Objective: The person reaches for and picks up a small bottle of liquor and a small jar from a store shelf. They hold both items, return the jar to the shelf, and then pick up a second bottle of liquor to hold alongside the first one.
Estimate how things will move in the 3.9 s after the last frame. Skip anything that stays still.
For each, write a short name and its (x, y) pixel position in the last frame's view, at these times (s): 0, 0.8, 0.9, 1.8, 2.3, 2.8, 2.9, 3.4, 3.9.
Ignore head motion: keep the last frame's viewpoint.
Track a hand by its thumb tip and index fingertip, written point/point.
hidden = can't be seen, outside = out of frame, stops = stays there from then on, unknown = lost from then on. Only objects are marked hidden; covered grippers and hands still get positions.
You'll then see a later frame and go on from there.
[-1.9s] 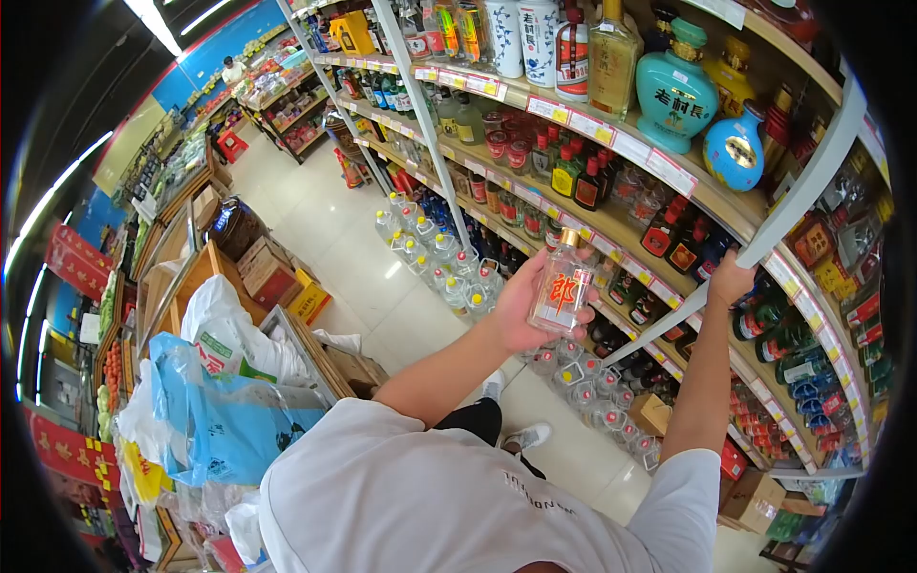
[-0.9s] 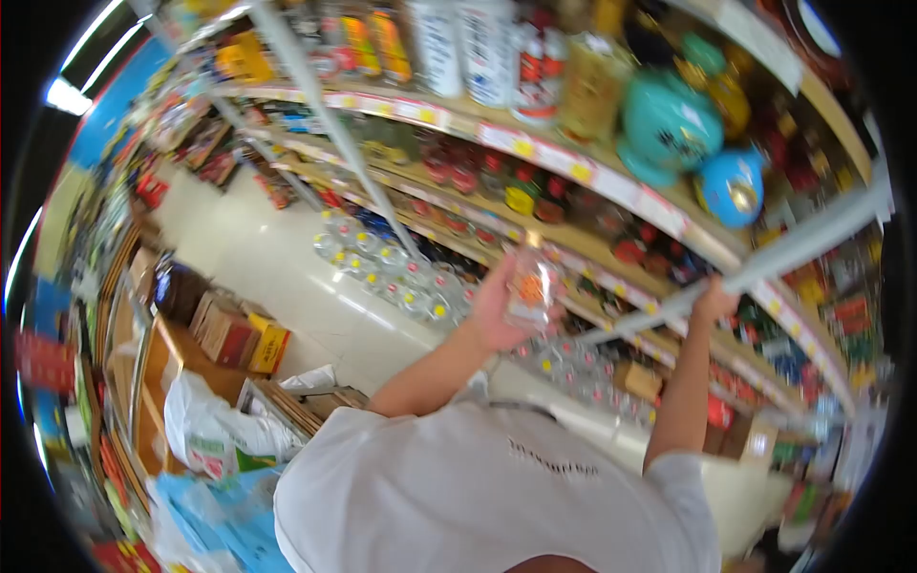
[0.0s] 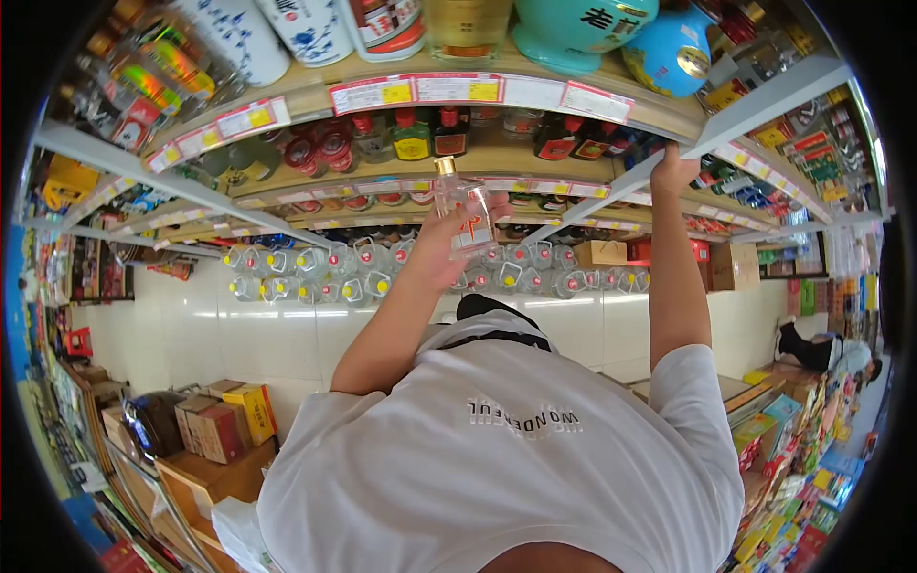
small flat clear liquor bottle with gold cap: (464, 209) (515, 139) (517, 138) (523, 133) stops
left hand: (473, 202)/(478, 185) (523, 148)/(508, 128) (522, 147)/(507, 126) (531, 142)/(509, 116) (538, 204)/(534, 174) (541, 321)/(552, 309) (482, 309)/(487, 297) (371, 405)/(365, 395) (337, 341)/(331, 330)

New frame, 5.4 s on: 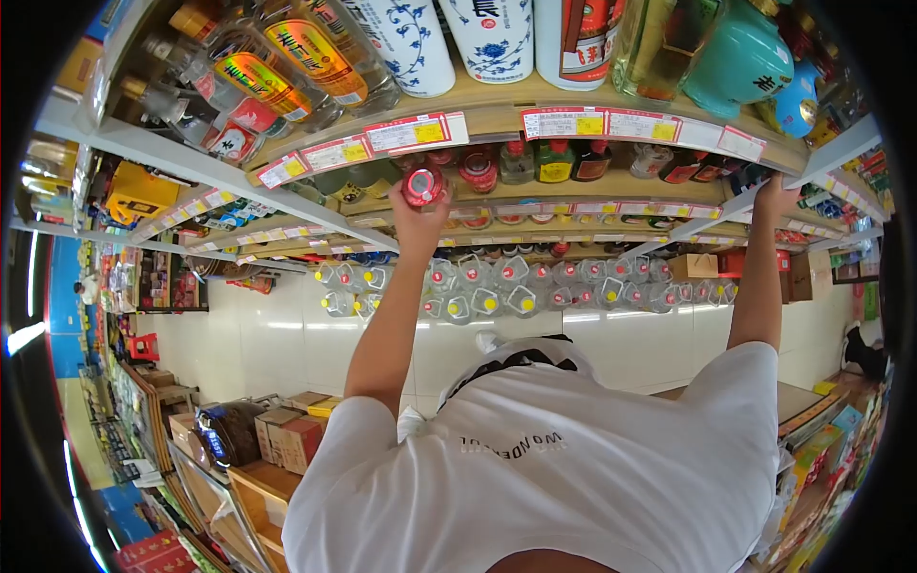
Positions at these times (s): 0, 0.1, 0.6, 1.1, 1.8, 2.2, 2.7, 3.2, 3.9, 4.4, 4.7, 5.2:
small glass jar with red lid and red label: (423, 188) (424, 202) (488, 278) (572, 301) (654, 314) (665, 313) (657, 316) (670, 305) (672, 271) (683, 269) (672, 253) (670, 204)
left hand: (447, 195)/(413, 179) (441, 206)/(412, 188) (456, 273)/(492, 243) (524, 272)/(583, 262) (619, 279)/(669, 280) (636, 278)/(677, 280) (628, 285)/(665, 281) (647, 269)/(681, 277) (664, 245)/(673, 250) (677, 238)/(680, 242) (670, 228)/(664, 225) (685, 221)/(663, 188)
right hand: (779, 162)/(786, 163) (779, 162)/(786, 164) (777, 163)/(787, 167) (775, 162)/(786, 162) (780, 166)/(786, 168) (777, 161)/(785, 167) (777, 161)/(783, 165) (778, 164)/(784, 167) (774, 166)/(784, 168) (780, 170)/(788, 169) (781, 169)/(788, 173) (760, 237)/(778, 233)

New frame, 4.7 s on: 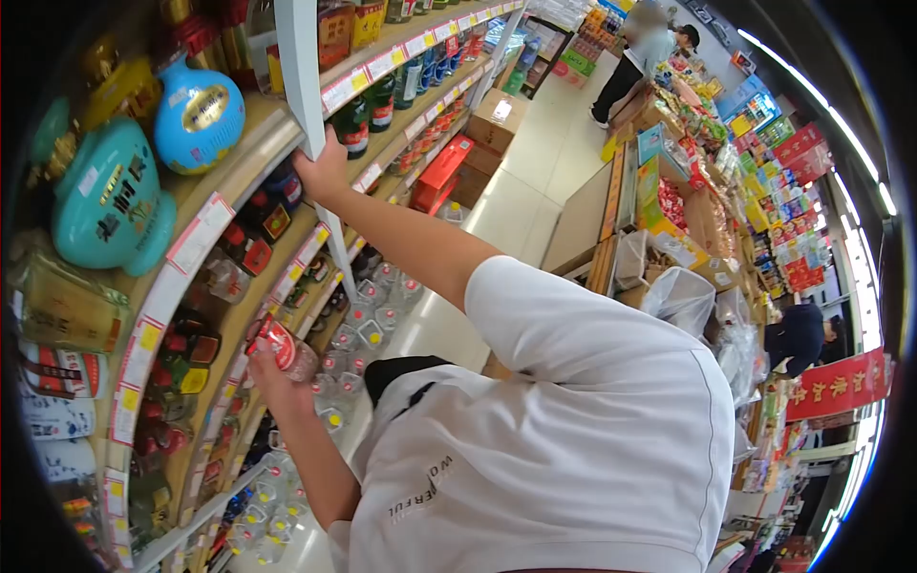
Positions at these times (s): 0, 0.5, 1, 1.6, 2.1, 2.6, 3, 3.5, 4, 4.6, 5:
small glass jar with red lid and red label: (284, 351) (239, 327) (213, 313) (217, 316) (218, 314) (216, 315) (215, 311) (220, 303) hidden hidden hidden
left hand: (256, 345)/(263, 335) (262, 319)/(229, 318) (232, 300)/(199, 315) (229, 308)/(203, 319) (226, 311)/(202, 311) (224, 313)/(197, 309) (229, 310)/(200, 313) (270, 311)/(247, 307) (454, 197)/(447, 183) (478, 121)/(471, 110) (491, 83)/(486, 74)
right hand: (295, 148)/(313, 135) (356, 207)/(372, 178) (457, 306)/(457, 305) (465, 303)/(465, 303) (487, 315)/(488, 316) (499, 329)/(500, 329) (514, 332)/(516, 333) (526, 327)/(529, 327) (538, 255)/(538, 257) (559, 245)/(558, 248) (557, 206)/(555, 210)

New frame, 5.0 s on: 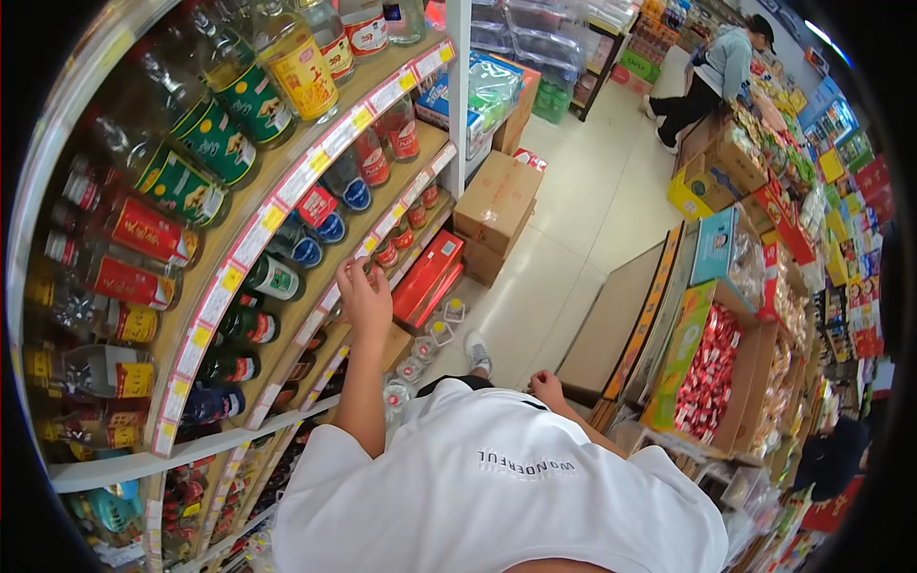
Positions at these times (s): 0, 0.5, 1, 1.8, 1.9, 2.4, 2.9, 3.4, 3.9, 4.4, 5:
tall clear liquor bottle with red cap and red label: (401, 130) (401, 130) (401, 130) (396, 120) (397, 121) (397, 126) (399, 124) (451, 164) (485, 192) (513, 206) (516, 214)
left hand: (377, 271)/(366, 258) (379, 226)/(361, 218) (390, 267)/(376, 262) (482, 356)/(459, 362) (478, 352)/(455, 358) (430, 355)/(405, 351) (411, 320)/(390, 311) (450, 202)/(451, 202) (483, 210)/(495, 200) (494, 218)/(526, 216) (497, 225)/(534, 221)
right hand: (533, 377)/(532, 379) (567, 311)/(566, 314) (519, 244)/(521, 243) (390, 133)/(399, 112) (388, 135)/(401, 106) (388, 139)/(407, 111) (394, 140)/(407, 111) (451, 165)/(453, 149) (497, 205)/(499, 182) (499, 173)/(490, 175) (503, 186)/(494, 187)

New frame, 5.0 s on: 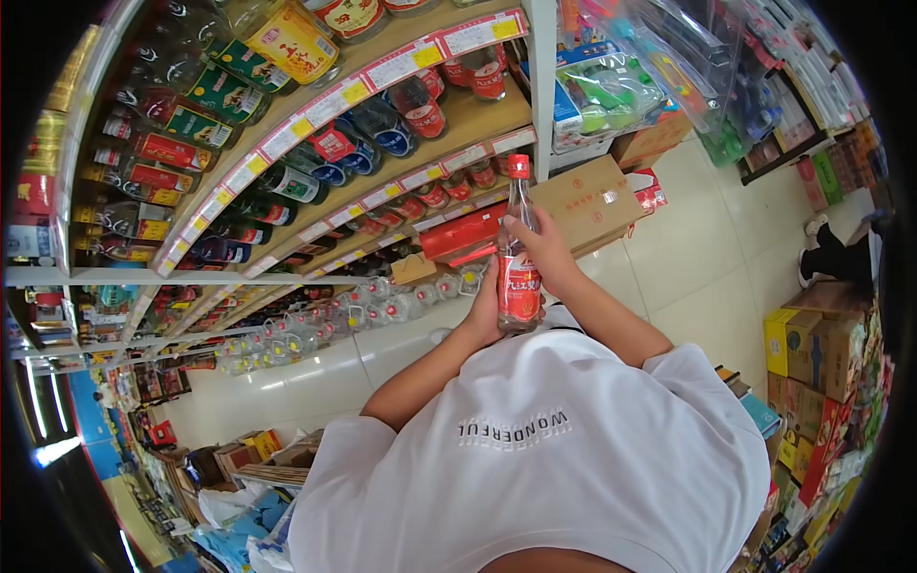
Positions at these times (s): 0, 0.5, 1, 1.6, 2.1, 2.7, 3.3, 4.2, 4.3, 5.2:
tall clear liquor bottle with red cap and red label: (519, 255) (445, 257) (347, 264) (273, 319) (245, 337) (256, 335) (268, 317) (303, 273) (305, 267) (331, 257)
tall liquor bottle with black cap and green-white label: (292, 183) (292, 183) (292, 183) (291, 189) (292, 180) (289, 184) (294, 217) (351, 247) (359, 241) (429, 229)
left hand: (486, 255)/(535, 275) (423, 266)/(459, 268) (370, 308)/(347, 277) (286, 343)/(281, 327) (258, 353)/(254, 345) (268, 351)/(262, 341) (277, 331)/(278, 319) (307, 286)/(314, 273) (309, 280)/(315, 265) (334, 264)/(342, 253)
right hand: (509, 222)/(510, 214) (432, 231)/(438, 228) (331, 272)/(338, 254) (283, 217)/(294, 184) (281, 207)/(286, 178) (275, 209)/(287, 174) (284, 244)/(296, 211) (338, 285)/(368, 237) (345, 281)/(376, 233) (413, 265)/(436, 226)

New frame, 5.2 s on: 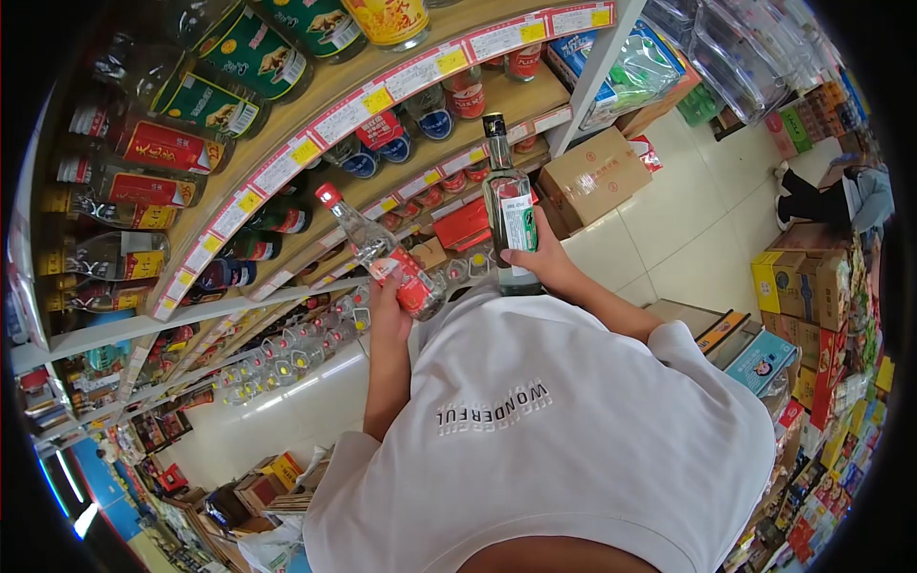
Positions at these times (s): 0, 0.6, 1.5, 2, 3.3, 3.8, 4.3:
tall clear liquor bottle with red cap and red label: (385, 259) (490, 217) (535, 83) (530, 66) (521, 69) (519, 69) (507, 78)
tall liquor bottle with black cap and green-white label: (512, 215) (586, 193) (633, 191) (641, 191) (634, 196) (613, 190) (522, 214)
left hand: (396, 267)/(397, 253) (503, 236)/(490, 219) (551, 97)/(537, 87) (546, 82)/(514, 70) (536, 92)/(499, 90) (525, 93)/(490, 77) (496, 211)/(492, 202)
right hand: (505, 255)/(515, 211) (586, 240)/(593, 181) (626, 231)/(633, 189) (633, 230)/(637, 192) (630, 233)/(631, 194) (616, 231)/(610, 188) (539, 255)/(522, 211)

